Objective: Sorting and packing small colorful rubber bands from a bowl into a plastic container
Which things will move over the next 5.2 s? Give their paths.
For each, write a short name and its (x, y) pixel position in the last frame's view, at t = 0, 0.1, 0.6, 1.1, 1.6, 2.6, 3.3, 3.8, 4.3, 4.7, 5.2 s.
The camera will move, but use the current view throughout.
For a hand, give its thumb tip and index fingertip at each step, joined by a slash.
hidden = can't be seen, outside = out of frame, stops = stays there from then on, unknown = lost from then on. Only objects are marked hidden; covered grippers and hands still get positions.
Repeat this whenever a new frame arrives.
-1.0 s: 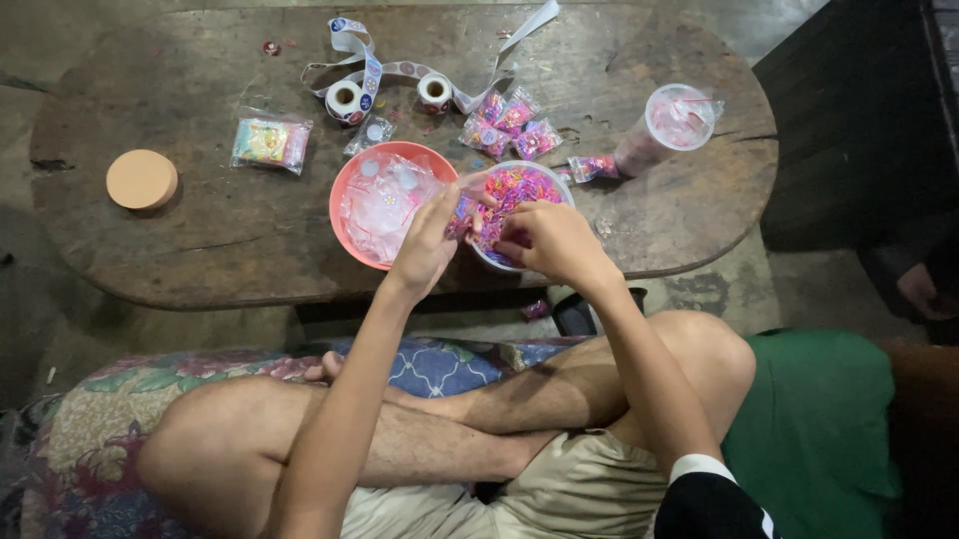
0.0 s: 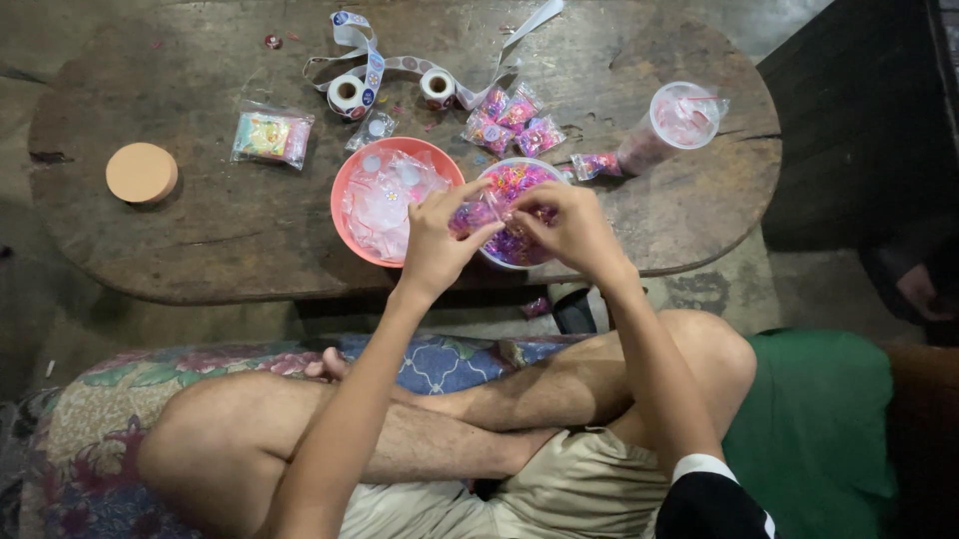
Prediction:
small clear plastic bag of rubber bands: (475, 214) (477, 215) (481, 217) (486, 216) (490, 217) (447, 204) (445, 194) (451, 198) (456, 195) (470, 205) (474, 213)
pinch of colorful rubber bands: hidden hidden hidden hidden hidden hidden hidden hidden (492, 235) (503, 206) (513, 198)
left hand: (502, 228)/(491, 184) (502, 230)/(492, 192) (505, 233)/(496, 193) (508, 233)/(499, 193) (510, 235)/(503, 191) (461, 183)/(470, 193) (416, 170)/(466, 179) (436, 176)/(463, 163) (438, 180)/(473, 167) (504, 221)/(484, 175) (506, 222)/(496, 192)
right hand: (512, 218)/(509, 212) (516, 211)/(514, 202) (518, 213)/(514, 200) (517, 213)/(512, 192) (518, 210)/(518, 187) (496, 236)/(499, 227) (499, 235)/(508, 227) (495, 238)/(493, 215) (487, 242)/(491, 233) (499, 209)/(500, 201) (517, 199)/(516, 187)

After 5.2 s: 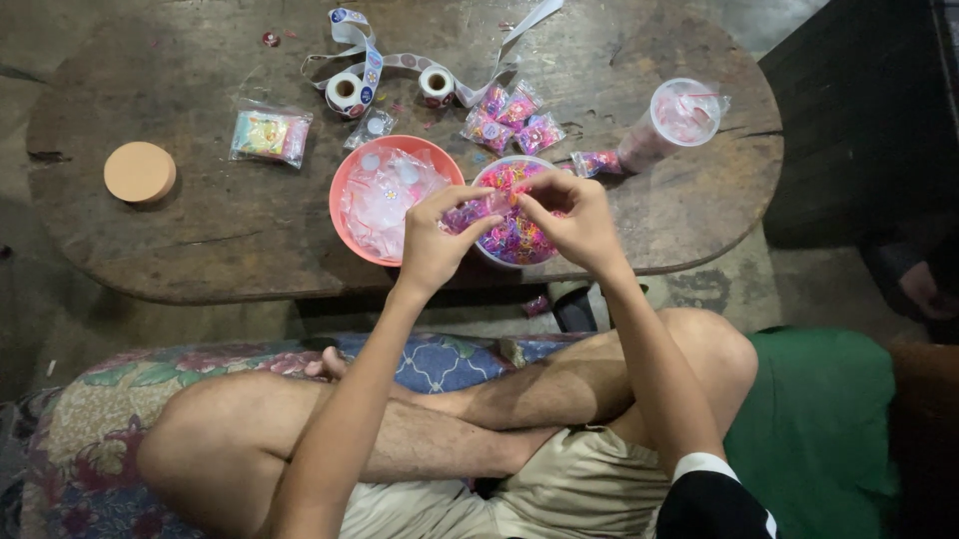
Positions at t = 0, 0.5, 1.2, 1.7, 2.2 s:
small clear plastic bag of rubber bands: (474, 211) (474, 213) (477, 213) (489, 221) (500, 208)
right hand: (517, 197)/(516, 186) (508, 206)/(509, 192) (523, 205)/(512, 190) (496, 223)/(492, 182) (509, 213)/(520, 173)

